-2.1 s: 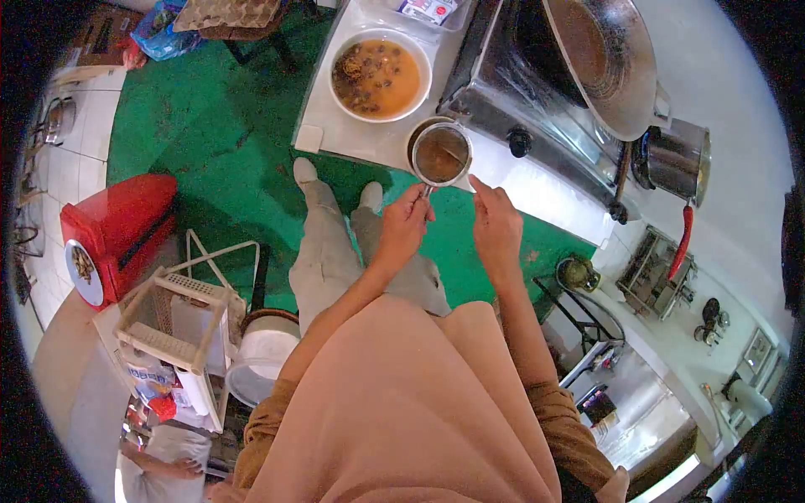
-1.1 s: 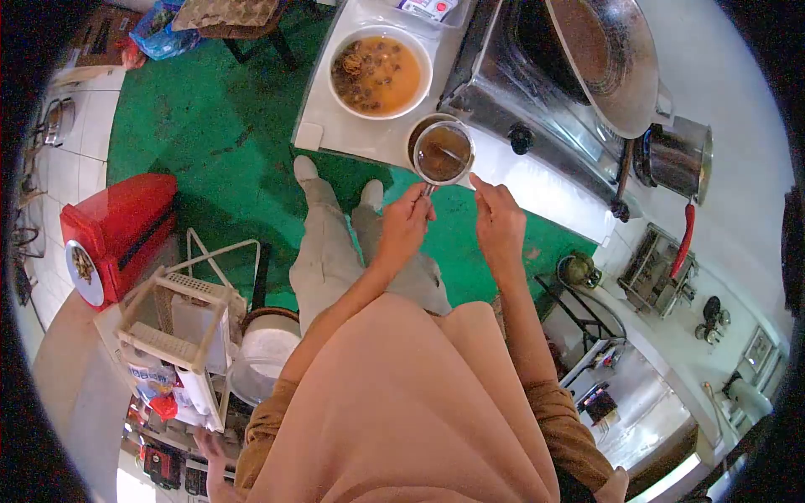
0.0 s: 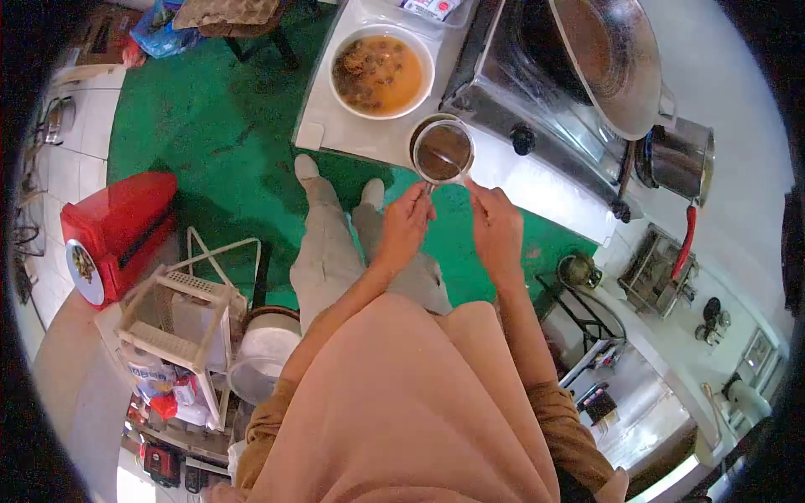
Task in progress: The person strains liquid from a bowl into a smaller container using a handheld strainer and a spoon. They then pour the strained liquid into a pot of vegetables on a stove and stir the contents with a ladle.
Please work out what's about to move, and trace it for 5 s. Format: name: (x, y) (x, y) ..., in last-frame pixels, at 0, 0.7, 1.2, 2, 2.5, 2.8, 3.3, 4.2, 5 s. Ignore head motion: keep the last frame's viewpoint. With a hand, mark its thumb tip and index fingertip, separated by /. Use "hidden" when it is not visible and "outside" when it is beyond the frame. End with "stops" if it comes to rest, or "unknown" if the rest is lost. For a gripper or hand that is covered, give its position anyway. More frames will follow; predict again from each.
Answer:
right hand: (477, 201)/(469, 183) (481, 198)/(476, 181) stops

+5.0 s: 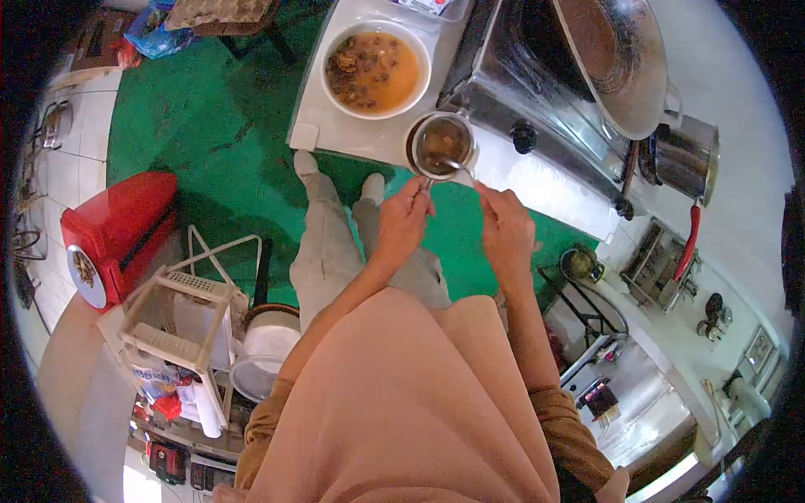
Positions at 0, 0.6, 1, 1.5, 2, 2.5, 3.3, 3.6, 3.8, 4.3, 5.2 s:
metal spoon: (458, 166) (460, 168) (456, 170) (455, 168) (450, 175) (472, 157) (459, 189) (463, 166) (454, 180) (459, 176) (448, 188)

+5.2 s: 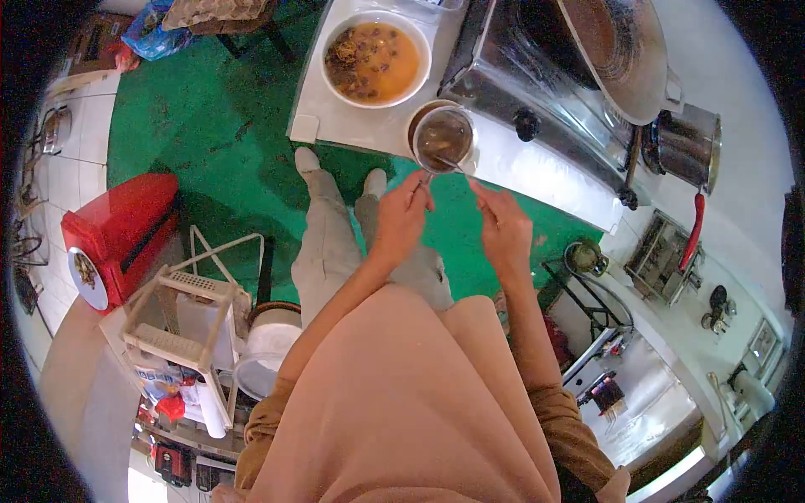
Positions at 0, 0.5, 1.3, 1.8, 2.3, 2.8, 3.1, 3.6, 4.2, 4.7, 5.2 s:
small metal mesh strainer: (443, 140) (456, 148) (486, 148) (470, 151) (457, 150) (445, 143) (441, 141) (432, 140) (427, 140) (445, 145) (444, 141)
metal spoon: (454, 165) (473, 157) (480, 187) (462, 165) (462, 165) (462, 165) (462, 165) (462, 165) hidden hidden hidden
large white bowl: (376, 60) (376, 60) (376, 60) (376, 60) (376, 60) (381, 61) (373, 63) (388, 46) (502, 142) (516, 165) (511, 162)
left hand: (425, 189)/(429, 177) (432, 192)/(438, 182) (471, 203)/(466, 181) (453, 204)/(450, 184) (441, 200)/(443, 185) (427, 195)/(430, 178) (423, 193)/(425, 176) (416, 190)/(417, 172) (417, 191)/(418, 174) (433, 194)/(432, 177) (435, 189)/(434, 174)
right hand: (485, 200)/(478, 179) (492, 199)/(486, 175) (504, 183)/(507, 175) (510, 167)/(517, 156) (434, 59)/(439, 38) (413, 41)/(421, 27) (406, 47)/(405, 22) (434, 60)/(433, 21) (529, 179)/(549, 132) (536, 198)/(558, 160) (534, 198)/(559, 154)

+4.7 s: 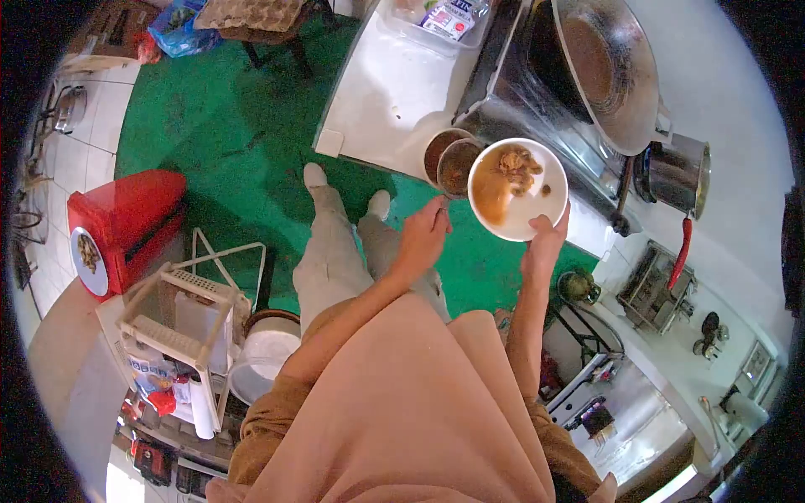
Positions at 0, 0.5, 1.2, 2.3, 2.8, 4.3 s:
large white bowl: (518, 190) (514, 187) (512, 181) (508, 177) (506, 175) (503, 173)
right hand: (535, 220)/(556, 187) (533, 219)/(557, 181) (539, 210)/(565, 169) (544, 199)/(563, 160) (545, 199)/(560, 157) (541, 197)/(555, 154)

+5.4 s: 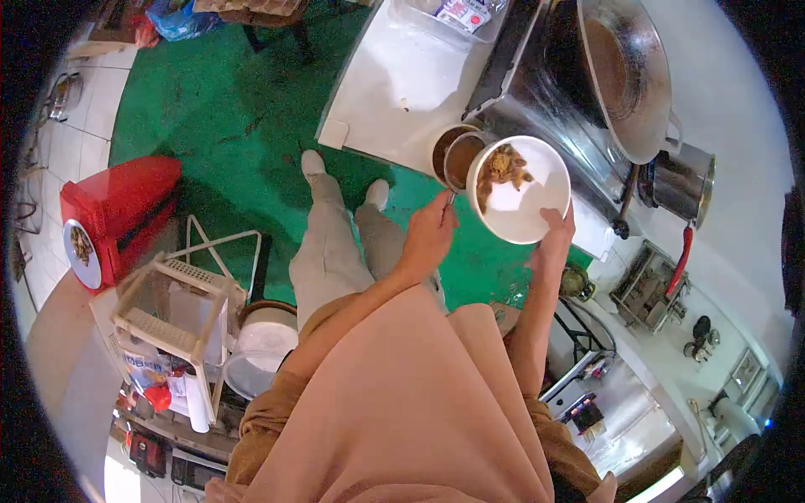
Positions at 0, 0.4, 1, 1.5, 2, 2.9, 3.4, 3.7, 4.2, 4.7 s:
metal spoon: hidden hidden hidden hidden (502, 172) (481, 183) (482, 186) (479, 174) (476, 179) (475, 180)
large white bowl: (519, 190) (503, 157) (394, 77) (407, 79) stops
right hand: (546, 210)/(553, 186) (533, 178)/(543, 149) (435, 68)/(434, 45) (503, 120)/(510, 105) (507, 192)/(512, 190) (501, 222)/(494, 197) stops

